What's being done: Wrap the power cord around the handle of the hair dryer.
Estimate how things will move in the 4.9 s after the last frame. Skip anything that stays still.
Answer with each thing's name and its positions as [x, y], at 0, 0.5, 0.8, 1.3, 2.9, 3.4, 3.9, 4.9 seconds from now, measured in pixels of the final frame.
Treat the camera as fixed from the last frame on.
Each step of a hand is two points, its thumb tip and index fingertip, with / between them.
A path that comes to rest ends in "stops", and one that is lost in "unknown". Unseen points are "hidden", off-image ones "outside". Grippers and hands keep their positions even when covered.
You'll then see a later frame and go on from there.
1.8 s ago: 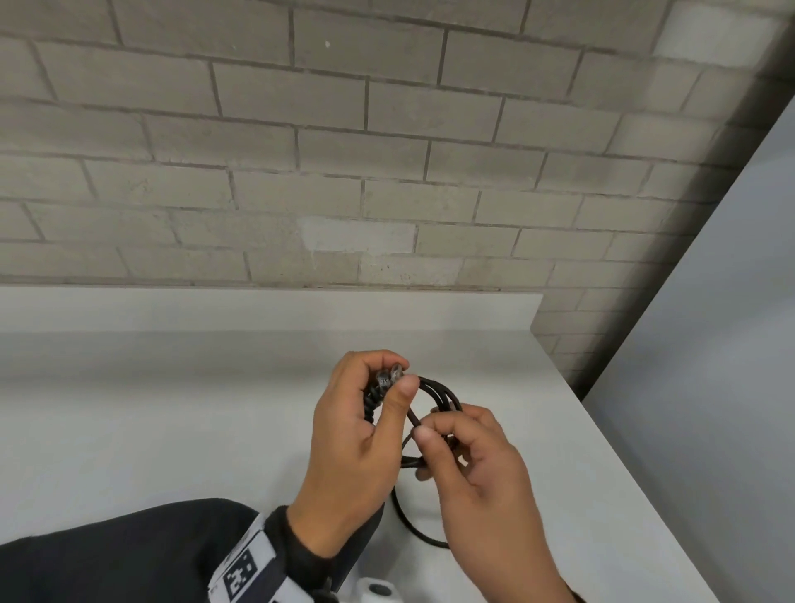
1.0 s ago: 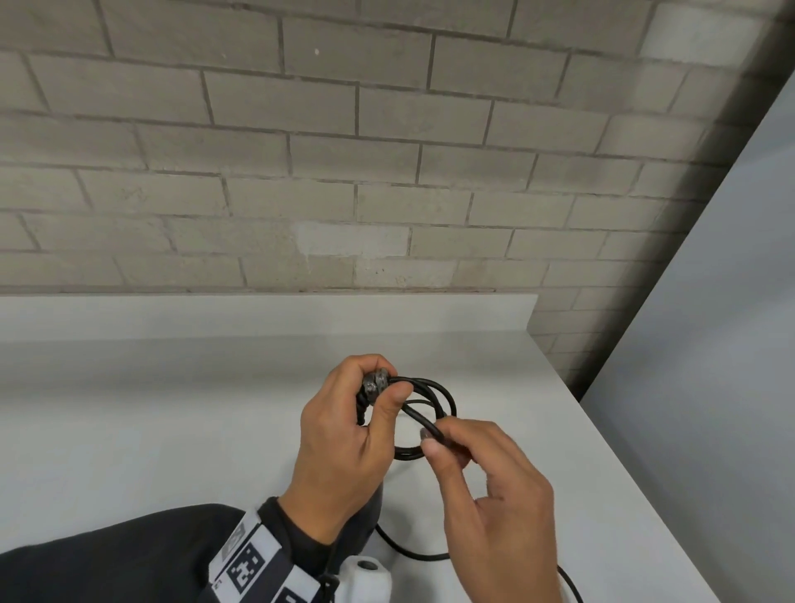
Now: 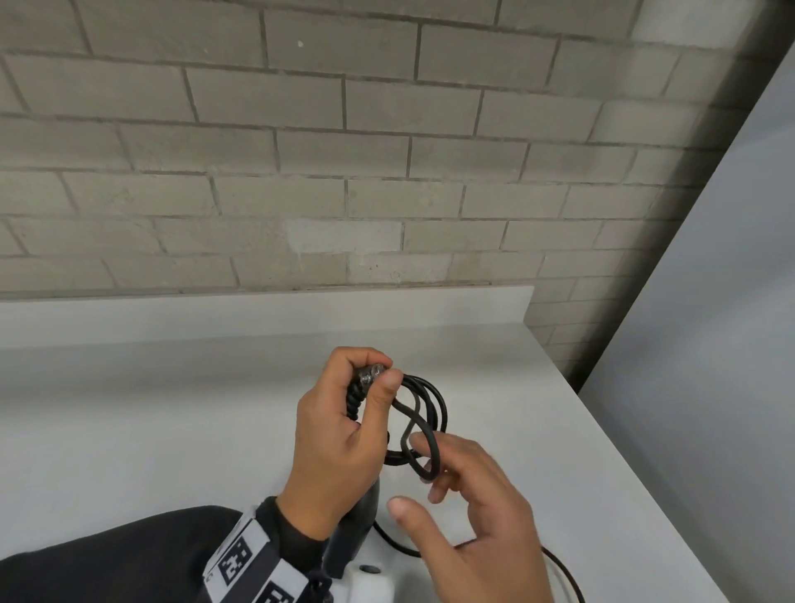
right hand: [394, 507]/[405, 450] [543, 449]/[502, 463] [407, 550]/[422, 460] [524, 469]/[494, 467] unknown

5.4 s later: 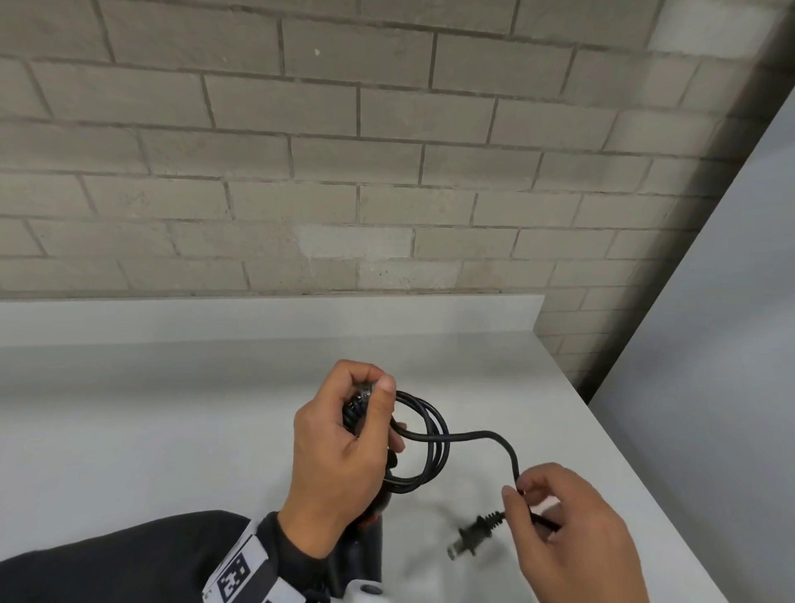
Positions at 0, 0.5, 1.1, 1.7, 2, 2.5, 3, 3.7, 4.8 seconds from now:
black hair dryer with power cord: [390, 480] [394, 485] [412, 519] [412, 512] [409, 497] [414, 486] [420, 485] [416, 495] [401, 488]
left hand: [389, 384]/[387, 391] [390, 390]/[392, 394] [440, 452]/[415, 425] [408, 437]/[407, 418] [403, 425]/[405, 393] [412, 418]/[417, 400] [422, 421]/[417, 397] [423, 414]/[412, 390] [410, 392]/[407, 391]
right hand: [500, 492]/[515, 503] [451, 468]/[448, 452] [441, 379]/[438, 390] [449, 468]/[418, 439] [419, 490]/[415, 470] [419, 470]/[429, 429] [419, 457]/[402, 462] [473, 442]/[462, 487] [416, 556]/[425, 490]

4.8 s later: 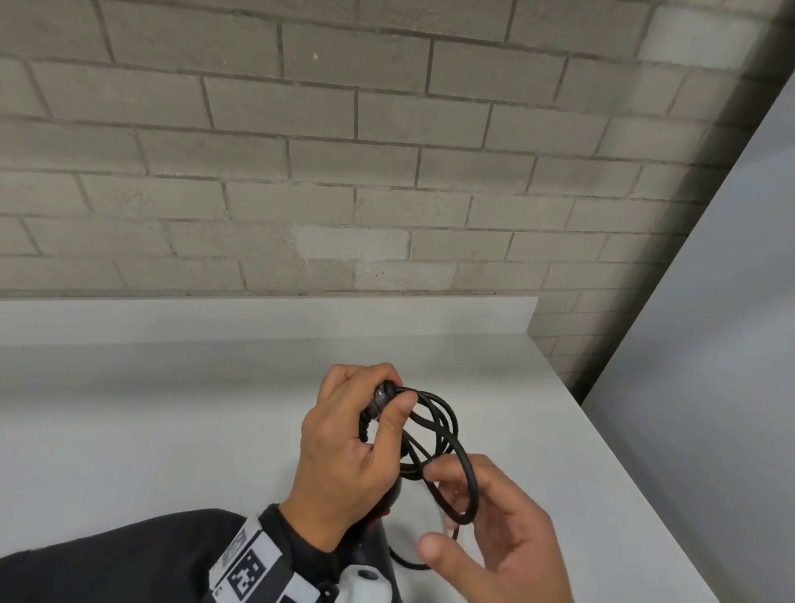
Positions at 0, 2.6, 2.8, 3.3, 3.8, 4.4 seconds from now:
black hair dryer with power cord: [397, 482] [393, 474] [399, 478] [408, 470] [412, 467] [401, 469]
left hand: [406, 388]/[404, 388] [405, 386]/[402, 384] [413, 392]/[409, 389] [418, 395]/[414, 396] [423, 393]/[414, 390] [412, 390]/[406, 389]
right hand: [412, 547]/[421, 484] outside/[470, 559] [397, 538]/[406, 504] [517, 577]/[433, 531] [524, 517]/[473, 518] [494, 518]/[493, 515]

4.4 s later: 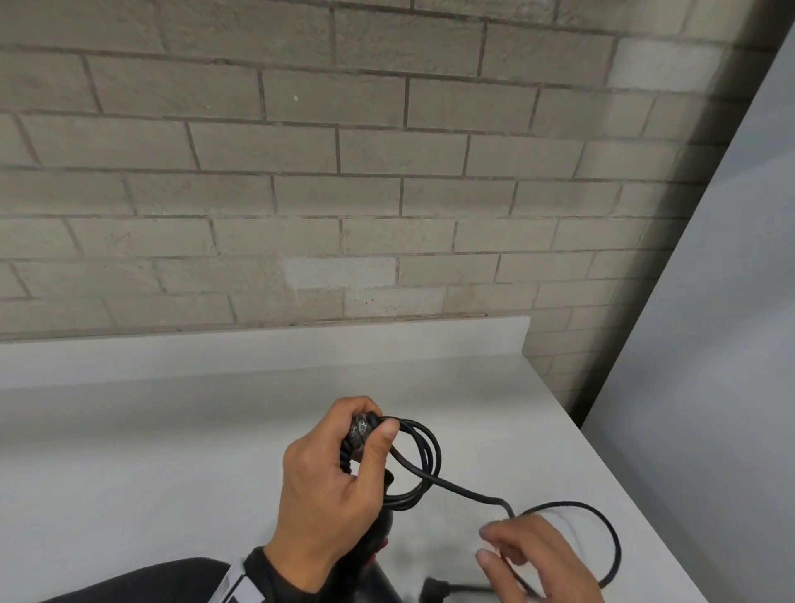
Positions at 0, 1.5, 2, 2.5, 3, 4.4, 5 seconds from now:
black hair dryer with power cord: [384, 512] [388, 559] [380, 546] [396, 535] [396, 509] [398, 512] [391, 527]
left hand: [390, 429]/[386, 428] [392, 472]/[389, 465] [374, 465]/[380, 434] [399, 455]/[404, 445] [399, 449]/[394, 435] [417, 429]/[412, 427] [394, 419]/[398, 429]
right hand: [484, 561]/[483, 557] [388, 442]/[382, 438] [421, 523]/[391, 487] [409, 498]/[395, 499] [390, 502]/[379, 482] [427, 499]/[424, 487] [472, 521]/[433, 510]

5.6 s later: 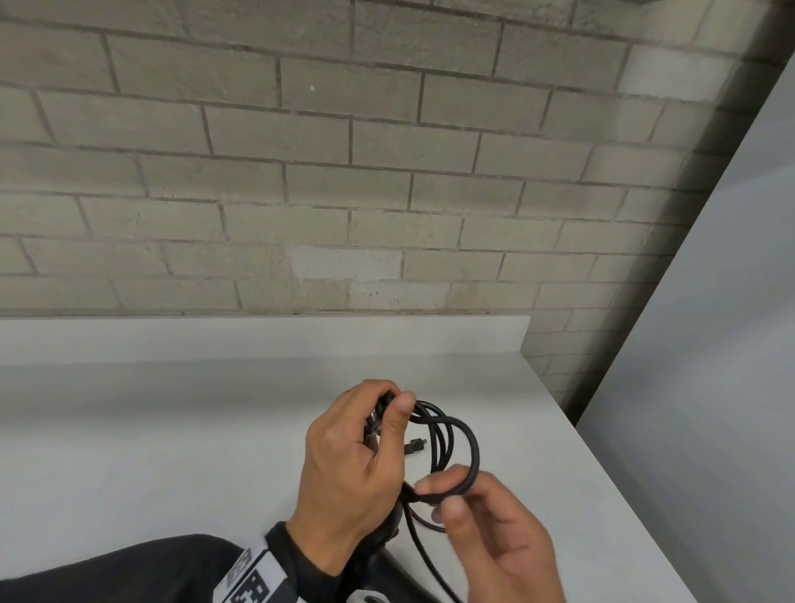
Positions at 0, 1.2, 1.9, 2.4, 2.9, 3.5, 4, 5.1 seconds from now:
black hair dryer with power cord: [400, 500] [377, 491] [388, 503] [370, 496] [385, 498] [402, 513] [386, 505] [395, 513]
left hand: [404, 393]/[406, 406] [374, 384]/[379, 396] [394, 392]/[393, 398] [373, 383]/[373, 389] [394, 392]/[389, 394] [412, 411]/[410, 414] [398, 400]/[393, 407] [404, 412]/[406, 417]
right hand: [442, 523]/[430, 502] [554, 468]/[517, 458] [460, 515]/[461, 518] outside outside/[437, 539] [499, 592]/[453, 578] outside/[480, 602] [464, 433]/[458, 425]

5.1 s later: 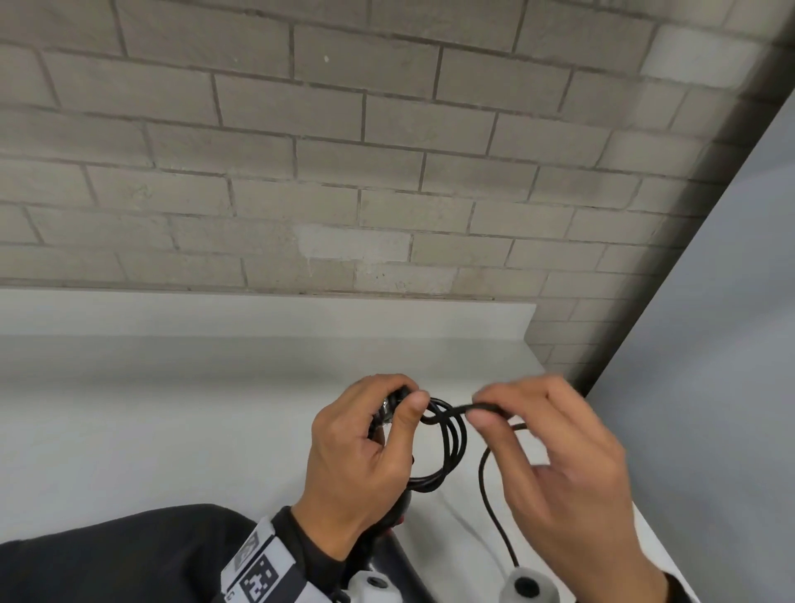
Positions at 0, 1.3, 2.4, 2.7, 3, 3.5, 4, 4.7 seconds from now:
black hair dryer with power cord: [407, 487] [399, 486] [400, 492] [396, 480] [400, 479] [398, 485] [396, 479] [391, 472]
left hand: [417, 390]/[418, 395] [405, 400]/[403, 397] [402, 377]/[402, 401] [398, 381]/[402, 393] [408, 378]/[416, 378] [407, 374]/[409, 386] [401, 373]/[404, 385] [393, 363]/[393, 374]
right hand: [478, 412]/[472, 404] [404, 461]/[411, 426] [406, 427]/[399, 425] [430, 413]/[437, 451] [420, 427]/[419, 451] [443, 443]/[421, 460] [434, 503]/[443, 493] [535, 493]/[480, 501]

